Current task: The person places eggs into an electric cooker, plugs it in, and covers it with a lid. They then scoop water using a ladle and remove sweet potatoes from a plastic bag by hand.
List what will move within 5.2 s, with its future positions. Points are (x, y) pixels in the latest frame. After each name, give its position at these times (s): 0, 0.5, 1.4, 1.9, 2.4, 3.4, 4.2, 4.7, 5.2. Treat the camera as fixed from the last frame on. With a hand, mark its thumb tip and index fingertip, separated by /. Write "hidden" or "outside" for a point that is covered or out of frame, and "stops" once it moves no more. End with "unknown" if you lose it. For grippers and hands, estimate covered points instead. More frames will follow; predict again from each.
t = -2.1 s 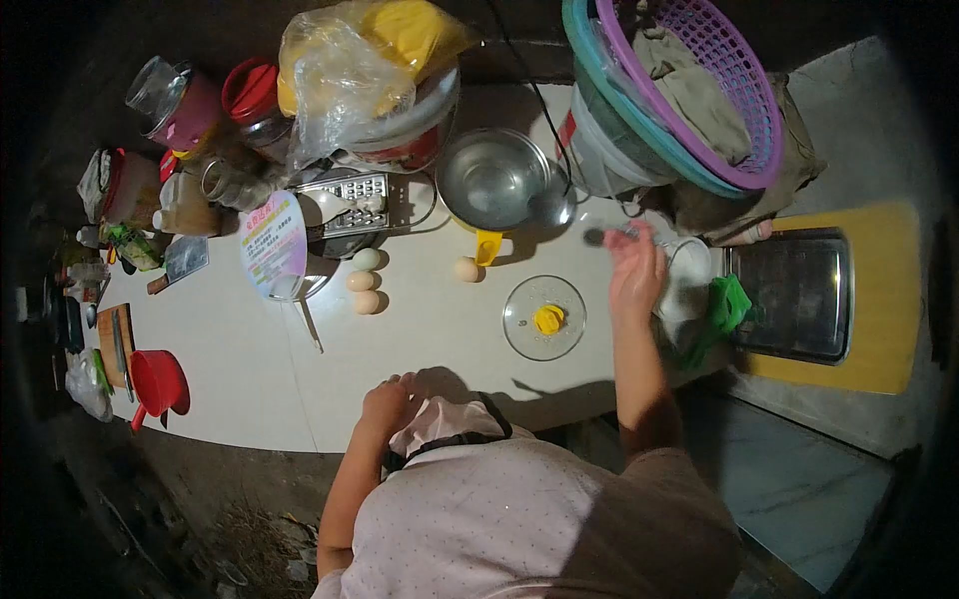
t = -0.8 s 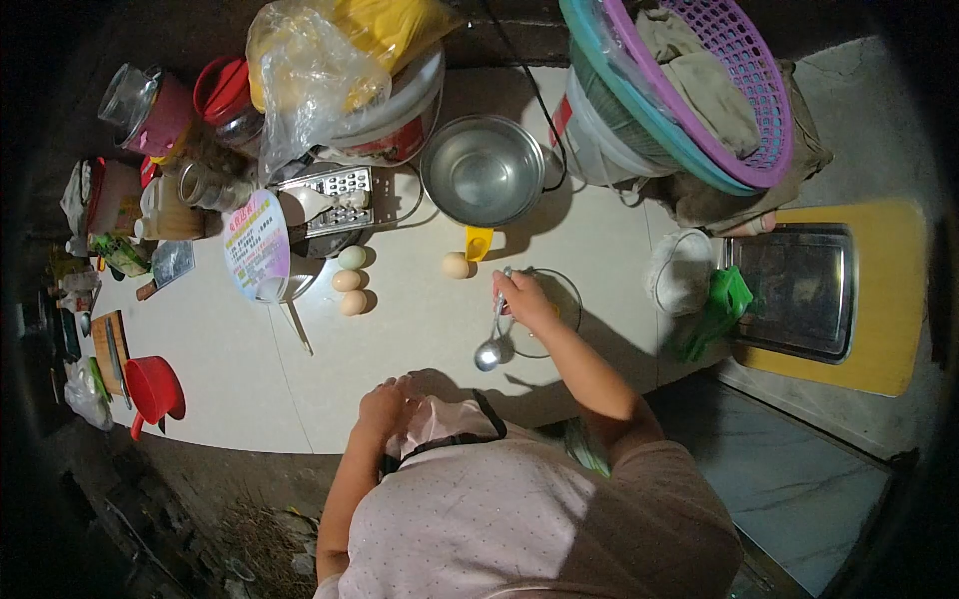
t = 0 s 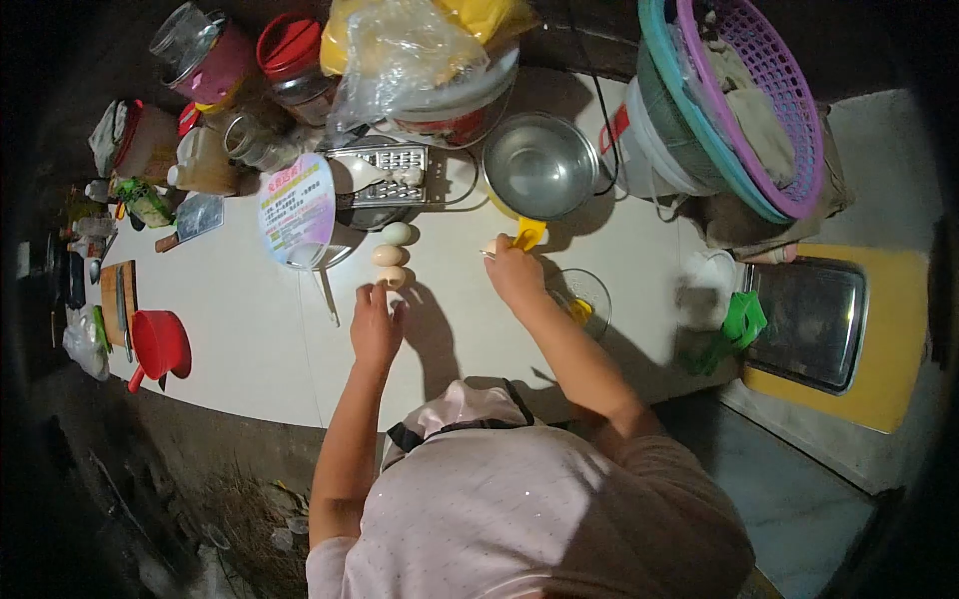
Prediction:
light brown egg: (491, 250) (478, 275) (529, 199) (523, 186) stops
light brown egg: (388, 256) (388, 254) (390, 273) (431, 282) (523, 233) (536, 156) stops
light brown egg: (391, 277) hidden hidden (434, 316) (465, 324) (474, 282) (551, 199) (550, 171) (550, 171)
pale green egg: (397, 234) (397, 234) (397, 234) (397, 234) (397, 234) (397, 234) (398, 234) (445, 268) (498, 250)
left hand: (399, 305)/(384, 283) (409, 279)/(382, 245) (405, 296)/(381, 262) (439, 293)/(440, 275) (478, 299)/(493, 280) (452, 273)/(465, 269) (400, 251)/(390, 224) (443, 272)/(430, 271) (475, 249)/(492, 261)
right hand: (489, 258)/(503, 248) (480, 284)/(494, 266) (533, 205)/(540, 196) (490, 290)/(480, 264) (519, 250)/(527, 221) (468, 310)/(485, 274) (550, 207)/(565, 197) (480, 294)/(483, 268) (491, 262)/(499, 222)

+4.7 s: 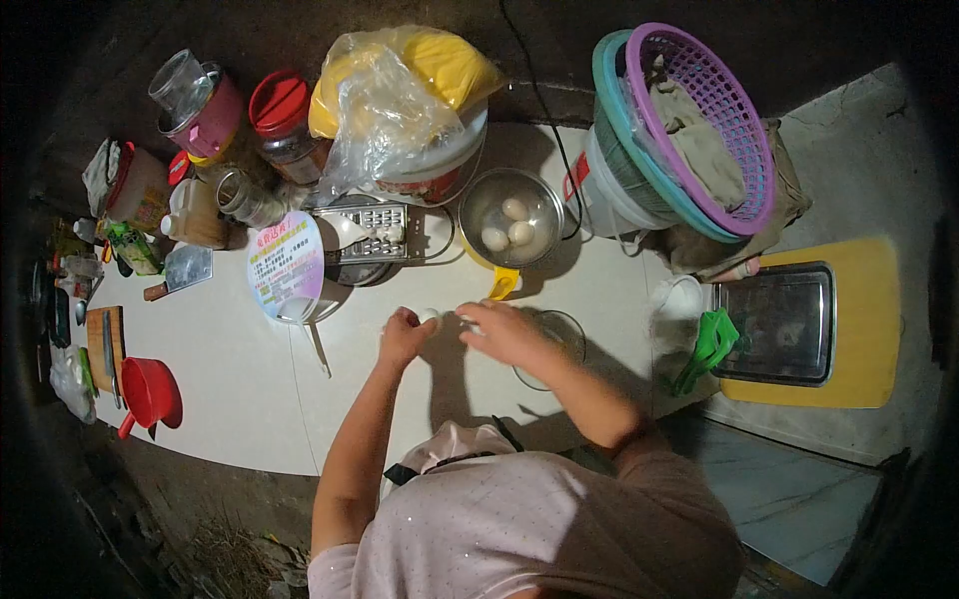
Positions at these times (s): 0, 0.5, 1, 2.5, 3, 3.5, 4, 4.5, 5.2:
metal spoon: hidden hidden hidden hidden hidden hidden hidden (496, 387) (477, 373)
pale green egg: (429, 317) (478, 299) (519, 248) (524, 241) stops
left hand: (428, 321)/(415, 321) (458, 298)/(473, 308) (438, 352)/(450, 357) (483, 266)/(460, 244) (480, 266)/(466, 232) (480, 282)/(470, 264) (369, 413)/(376, 416) (359, 484)/(366, 488) (352, 508)/(357, 509)
right hand: (465, 339)/(466, 315) (473, 309)/(478, 273) (515, 258)/(521, 242) (508, 288)/(534, 284) (511, 286)/(531, 283) (510, 295)/(535, 289) (516, 341)/(510, 338) (527, 387)/(524, 385) (491, 394)/(496, 387)

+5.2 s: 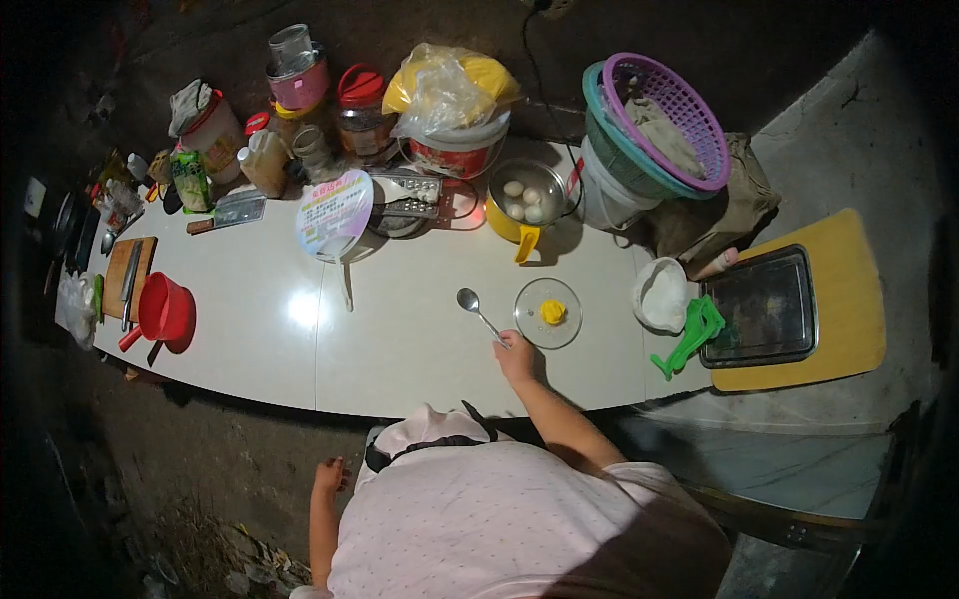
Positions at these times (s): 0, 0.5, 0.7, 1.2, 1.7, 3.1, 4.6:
metal spoon: (484, 317) (483, 330) (485, 332) (474, 349) (474, 349) hidden hidden
left hand: (340, 456)/(344, 461) (349, 486)/(353, 494) (350, 491)/(355, 499) (304, 524)/(312, 530) (279, 560)/(287, 567) (63, 431)/(65, 431) unknown
right hand: (495, 342)/(500, 338) (503, 353)/(507, 343) (507, 361)/(508, 345) (373, 385)/(383, 373) (134, 394)/(146, 397) unknown

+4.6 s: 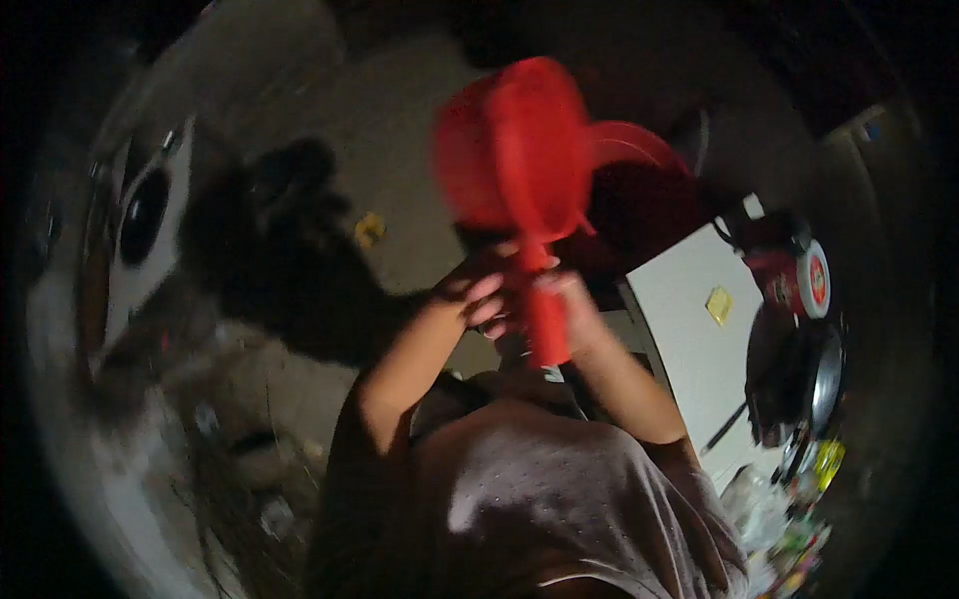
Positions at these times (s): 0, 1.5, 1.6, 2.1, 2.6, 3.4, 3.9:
red plastic ladle: (514, 153) (686, 95) (687, 93) (688, 95) (690, 94) (676, 104) (676, 104)
left hand: (558, 264)/(561, 272) (698, 91)/(706, 87) (700, 92)/(707, 87) (696, 103)/(702, 100) (698, 106)/(704, 103) (706, 106)/(710, 103) (694, 98)/(692, 96)
right hand: (545, 279)/(488, 276) (672, 95)/(664, 94) (672, 91)/(664, 90) (669, 88)/(663, 90) (671, 88)/(665, 88) (657, 96)/(653, 97) (659, 102)/(650, 102)

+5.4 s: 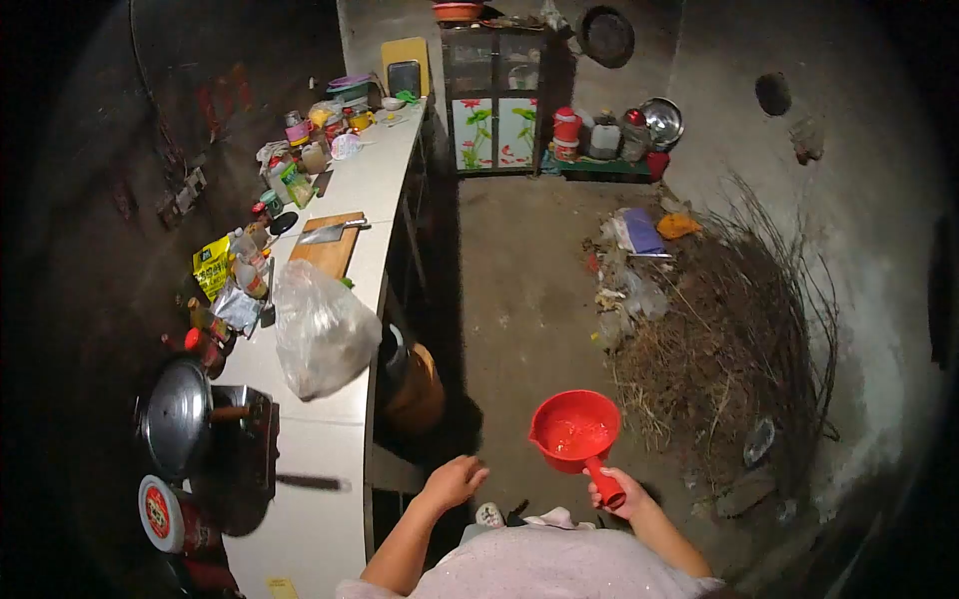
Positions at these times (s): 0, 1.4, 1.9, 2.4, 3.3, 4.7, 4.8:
red plastic ladle: (575, 428) (464, 118) (419, 94) (382, 84) (368, 90) (383, 138) (379, 135)
left hand: (486, 472)/(481, 467) (455, 127)/(452, 130) (419, 124)/(416, 128) (405, 119)/(402, 124) (406, 119)/(403, 124) (419, 122)/(417, 128) (418, 124)/(416, 129)
right hand: (605, 469)/(587, 472) (480, 117)/(477, 123) (433, 93)/(433, 98) (388, 84)/(389, 89) (369, 91)/(370, 97) (391, 121)/(396, 121) (386, 117)/(392, 119)

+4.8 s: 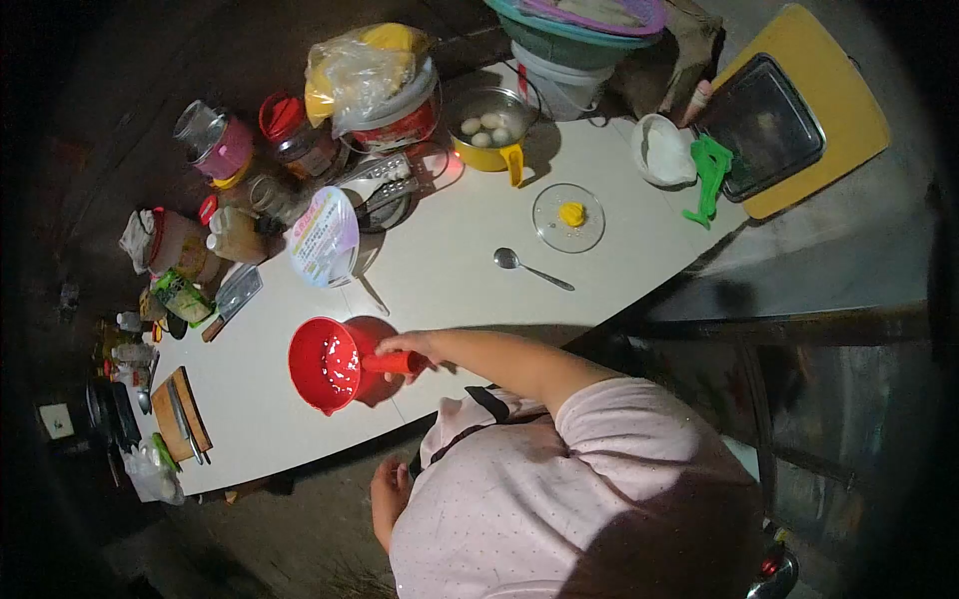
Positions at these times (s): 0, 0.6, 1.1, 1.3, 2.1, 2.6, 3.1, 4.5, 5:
glass lid with yellow knob: (569, 217) (569, 214) (548, 153) (503, 114) (486, 118) stops
left hand: (399, 466)/(392, 457) (443, 410)/(433, 400) (462, 387)/(449, 378) (464, 381)/(451, 374) (454, 375)/(442, 369) (455, 384)/(444, 377) (393, 443)/(389, 443) (572, 569)/(561, 561) (525, 558)/(515, 548)
right hand: (378, 349)/(387, 372) (572, 219)/(578, 205) (553, 146)/(560, 141) (509, 107)/(514, 100) (486, 113)/(493, 104) (527, 309)/(539, 309) (447, 430)/(459, 426) (581, 572)/(581, 569) (561, 553)/(561, 558)

